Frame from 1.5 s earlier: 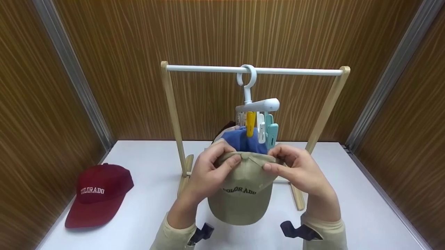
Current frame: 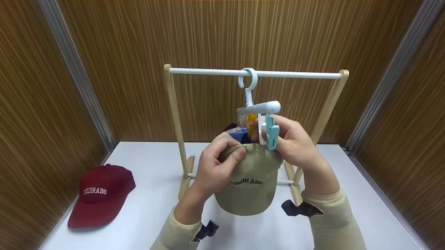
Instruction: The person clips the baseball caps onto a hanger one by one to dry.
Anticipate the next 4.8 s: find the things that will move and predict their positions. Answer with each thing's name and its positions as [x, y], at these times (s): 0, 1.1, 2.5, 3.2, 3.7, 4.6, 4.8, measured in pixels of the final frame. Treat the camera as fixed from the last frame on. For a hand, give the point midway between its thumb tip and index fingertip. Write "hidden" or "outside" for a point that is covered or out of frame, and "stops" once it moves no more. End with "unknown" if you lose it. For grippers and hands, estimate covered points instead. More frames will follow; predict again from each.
right hand: [261, 131] [259, 125] [258, 122] [259, 125] [260, 128] [263, 141] [266, 145]

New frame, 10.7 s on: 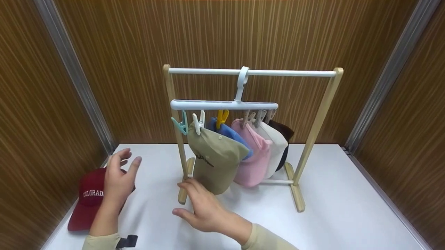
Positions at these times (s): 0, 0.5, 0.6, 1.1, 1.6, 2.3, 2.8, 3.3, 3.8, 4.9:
dark red Colorado baseball cap: [98, 198] [98, 198] [98, 198] [98, 198] [98, 198] [119, 224] [120, 223] [125, 223] [141, 219] [154, 216]
left hand: [138, 152] [121, 164] [117, 166] [107, 180] [103, 187] [100, 193] [100, 195] [106, 198] [118, 197] [133, 195]
right hand: [180, 195] [175, 203] [174, 202] [170, 202] [167, 197] [162, 196] [157, 197] [157, 197] [158, 197] [162, 187]

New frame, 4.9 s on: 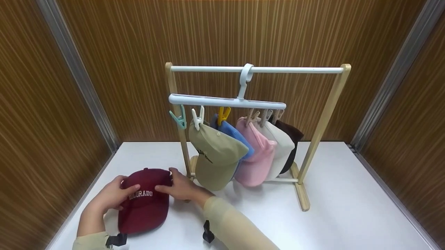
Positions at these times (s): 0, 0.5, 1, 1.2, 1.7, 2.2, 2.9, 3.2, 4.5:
dark red Colorado baseball cap: [144, 199] [146, 203] [147, 205] [148, 206] [149, 206] [151, 204] [155, 201] [156, 199] [169, 188]
left hand: [139, 179] [140, 181] [139, 182] [139, 183] [139, 182] [144, 175] [147, 175] [147, 172] [158, 162]
right hand: [167, 176] [166, 179] [166, 181] [166, 181] [165, 177] [164, 175] [164, 174] [165, 172] [179, 168]

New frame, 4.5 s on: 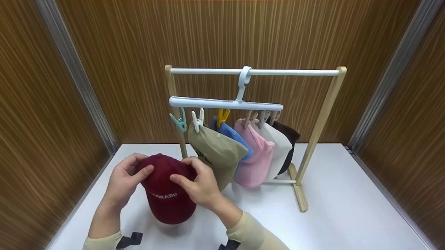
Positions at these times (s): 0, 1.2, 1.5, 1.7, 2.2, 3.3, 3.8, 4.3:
dark red Colorado baseball cap: [168, 189] [180, 188] [181, 188] [185, 189] [194, 192] [209, 194] [216, 194] [222, 194]
left hand: [158, 163] [170, 161] [172, 161] [176, 163] [185, 165] [202, 168] [209, 169] [217, 169]
right hand: [179, 169] [191, 168] [191, 169] [195, 170] [206, 172] [223, 178] [231, 178] [240, 178]

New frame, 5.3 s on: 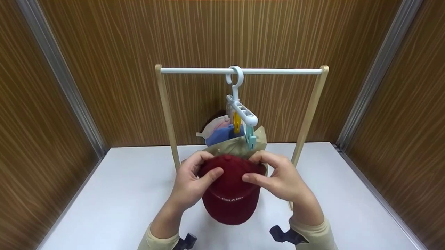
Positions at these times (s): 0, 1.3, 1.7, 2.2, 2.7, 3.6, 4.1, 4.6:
right hand: [249, 170] [253, 149] [251, 142] [251, 137] [249, 134] [248, 135] [250, 134] [250, 132]

